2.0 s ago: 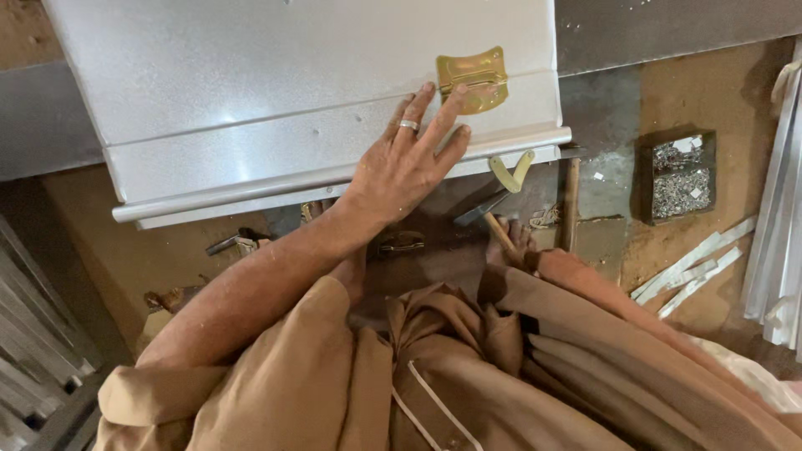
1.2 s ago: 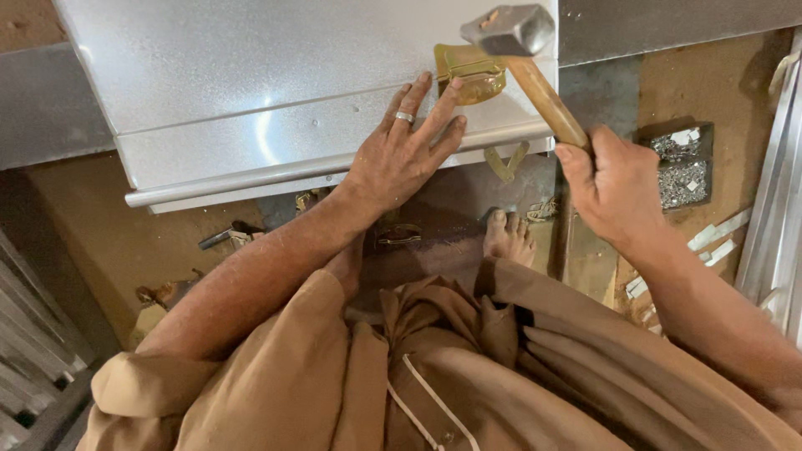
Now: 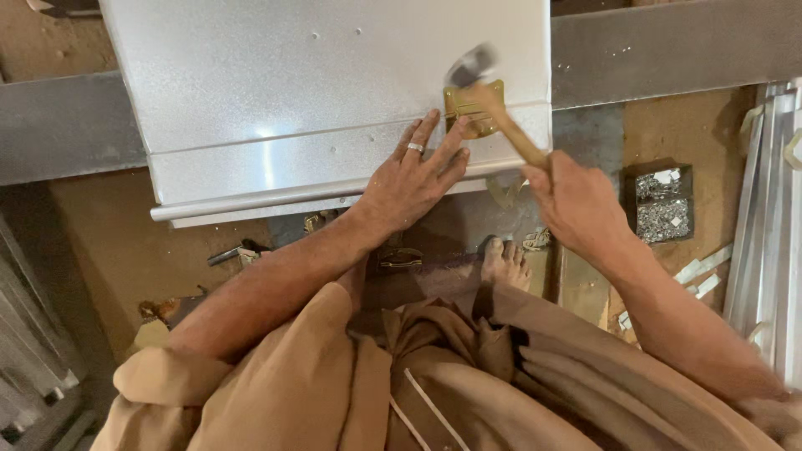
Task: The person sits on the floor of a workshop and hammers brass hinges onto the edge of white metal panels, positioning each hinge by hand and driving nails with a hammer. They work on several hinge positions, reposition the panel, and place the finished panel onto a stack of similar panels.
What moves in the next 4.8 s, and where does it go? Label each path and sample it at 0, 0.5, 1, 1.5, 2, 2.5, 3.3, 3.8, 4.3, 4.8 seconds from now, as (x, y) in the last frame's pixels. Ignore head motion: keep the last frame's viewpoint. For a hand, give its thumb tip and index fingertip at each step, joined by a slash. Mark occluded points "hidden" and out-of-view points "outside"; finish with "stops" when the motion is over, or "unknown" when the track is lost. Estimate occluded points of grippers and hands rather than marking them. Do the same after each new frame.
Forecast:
white metal panel: (336, 90) (336, 90) (336, 90) (336, 90) (336, 90) (345, 5) (469, 50) (479, 12) stops
cross-peen hammer with light wooden handle: (514, 132) (565, 102) (602, 72) (566, 113) (566, 217) (485, 268) (485, 268) (485, 268) (681, 307) (488, 266)
left hand: (441, 176)/(460, 151) (446, 172)/(460, 145) (448, 165)/(463, 141) (446, 165)/(463, 139) (448, 199)/(468, 126) (279, 191)/(291, 164) (407, 89)/(422, 66) (312, 235)/(309, 207) (310, 316)/(312, 301) (289, 315)/(288, 286)
right hand: (529, 175)/(550, 185) (591, 160)/(573, 189) (599, 152)/(607, 176) (564, 171)/(571, 174) (546, 239)/(572, 256) (529, 259)/(521, 256) (410, 110)/(427, 83) (466, 273)/(479, 252) (569, 320)/(585, 297) (489, 283)/(516, 264)

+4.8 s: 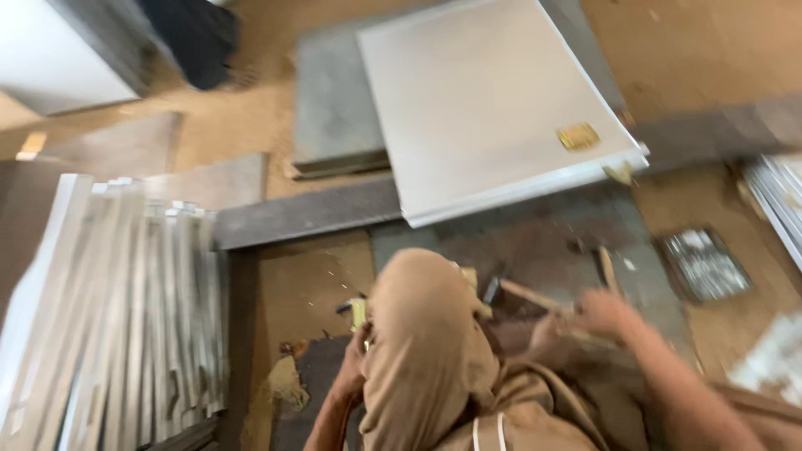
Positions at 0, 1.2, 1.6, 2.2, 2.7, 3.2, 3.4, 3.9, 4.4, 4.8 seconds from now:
cross-peen hammer with light wooden handle: (545, 303) (553, 324) stops
brass hinge: hidden (407, 142) (439, 194) (437, 193) (441, 194) stops
left hand: (390, 342)/(391, 325) (422, 159)/(401, 138) (438, 220)/(433, 179) (430, 191)/(424, 166) (430, 214)/(427, 191) (428, 214)/(427, 190) (429, 213)/(427, 190) (440, 204)/(425, 179) (438, 212)/(430, 192) (442, 209)/(427, 180)
right hand: (553, 325)/(577, 316) (505, 366)/(508, 367) (493, 372)/(500, 380) (495, 366)/(509, 383) (494, 369)/(506, 386) (504, 368)/(508, 377) (519, 358)/(501, 357) (501, 349)/(503, 350) (498, 351)/(500, 357) (500, 354)/(503, 360)

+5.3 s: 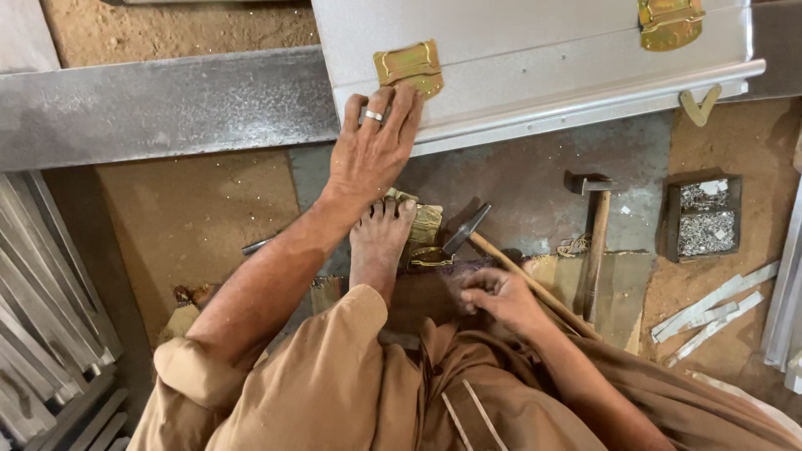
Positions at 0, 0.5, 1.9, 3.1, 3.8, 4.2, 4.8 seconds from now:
white metal panel: (541, 53) (506, 58) outside stops
cross-peen hammer with light wooden handle: (519, 276) (519, 276) (528, 188) (521, 116) (635, 97) outside (752, 189)
brass hinge: (409, 71) hidden (426, 68) stops
left hand: (403, 130)/(415, 88) (381, 70)/(392, 45) (417, 100)/(420, 93) (419, 97)/(422, 90) (417, 95)/(426, 88) (420, 92)/(425, 87) (368, 87)/(382, 35)
right hand: (465, 292)/(460, 286) (467, 138)/(467, 140) (547, 227)/(551, 239) (521, 163)/(541, 177) (591, 168)/(575, 179) (747, 167)/(670, 178) (604, 171)/(576, 172)

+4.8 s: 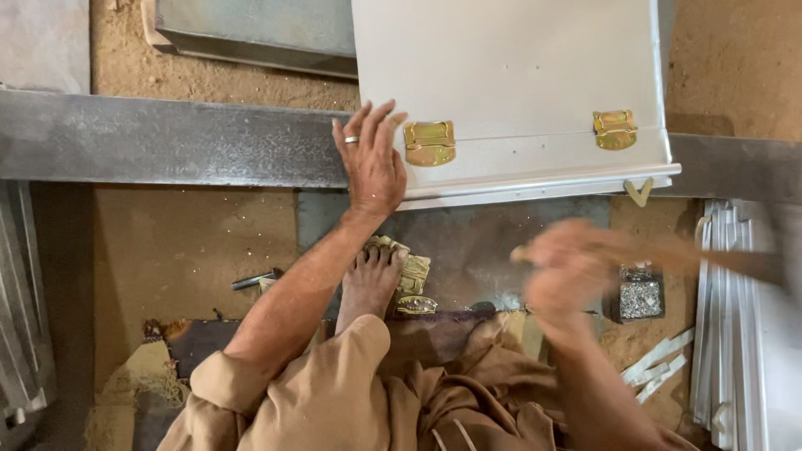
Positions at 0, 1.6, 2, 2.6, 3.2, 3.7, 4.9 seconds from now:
white metal panel: (511, 85) (532, 156) (535, 145) (530, 156) stops
cross-peen hammer with light wooden handle: (670, 257) (494, 310) (494, 310) (489, 316) (499, 206) (472, 197) (524, 171)
brass hinge: (430, 143) (446, 135) (447, 138) stops
left hand: (382, 153)/(401, 118) (389, 186)/(423, 135) (431, 148)/(445, 133) (405, 190)/(424, 153) (418, 155)/(416, 143) stops
right hand: (571, 236)/(548, 237) (461, 254)/(460, 252) (436, 166)/(439, 155) (504, 341)/(512, 332) (498, 241)/(515, 251) (487, 231)/(503, 236) (528, 221)/(534, 236)

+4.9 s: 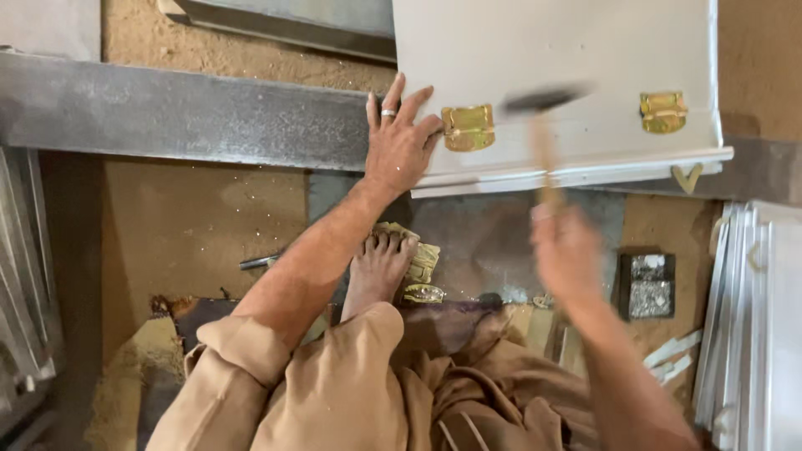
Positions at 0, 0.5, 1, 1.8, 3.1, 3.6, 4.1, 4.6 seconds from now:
white metal panel: (561, 78) (561, 78) (547, 91) (464, 71) (464, 71) (464, 71) (568, 104) (595, 110)
cross-peen hammer with light wooden handle: (545, 163) (511, 219) (512, 331) stops
small hammer with dark wooden handle: (571, 274) (571, 274) (560, 306) (389, 185) (366, 159) (408, 185) (554, 311) (553, 298)
left hand: (437, 136)/(438, 131) (435, 134)/(436, 128) (418, 168)/(401, 156) (452, 181)/(444, 184) (458, 183)/(451, 190) (446, 205)/(429, 183) (455, 127)/(449, 107) (469, 184)/(467, 134)
right hand: (543, 214)/(548, 230) (515, 257)/(522, 260) (558, 282)/(581, 289) (451, 171)/(496, 157) (420, 160)/(430, 147) (483, 184)/(505, 166) (554, 298)/(556, 302) (533, 297)/(528, 286)

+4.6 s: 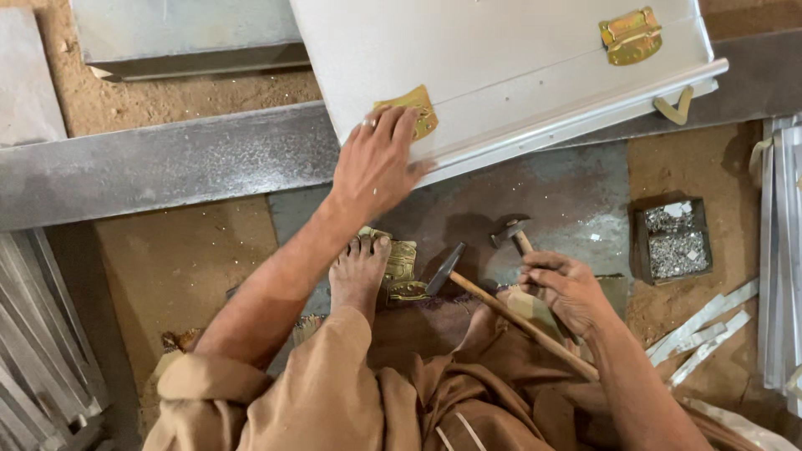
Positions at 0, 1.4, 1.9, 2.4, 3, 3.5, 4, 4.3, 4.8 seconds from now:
white metal panel: (508, 63) (392, 129) stops
cross-peen hammer with light wooden handle: (508, 313) (496, 302) (488, 300) (450, 164) (481, 156) (453, 164) (451, 161) (451, 164) (581, 124)
left hand: (425, 169)/(408, 117) (382, 210)/(404, 176) (396, 232)/(406, 178) (403, 238)/(398, 154) (400, 237)/(391, 157) (402, 236)/(389, 154) stops
right hand: (534, 273)/(529, 261) (509, 303)/(509, 287) (509, 319)/(524, 317) (477, 196)/(499, 202) (485, 194)/(508, 199) (474, 195)/(498, 203) (474, 197)/(496, 202) (475, 196)/(499, 202) (553, 197)/(541, 216)

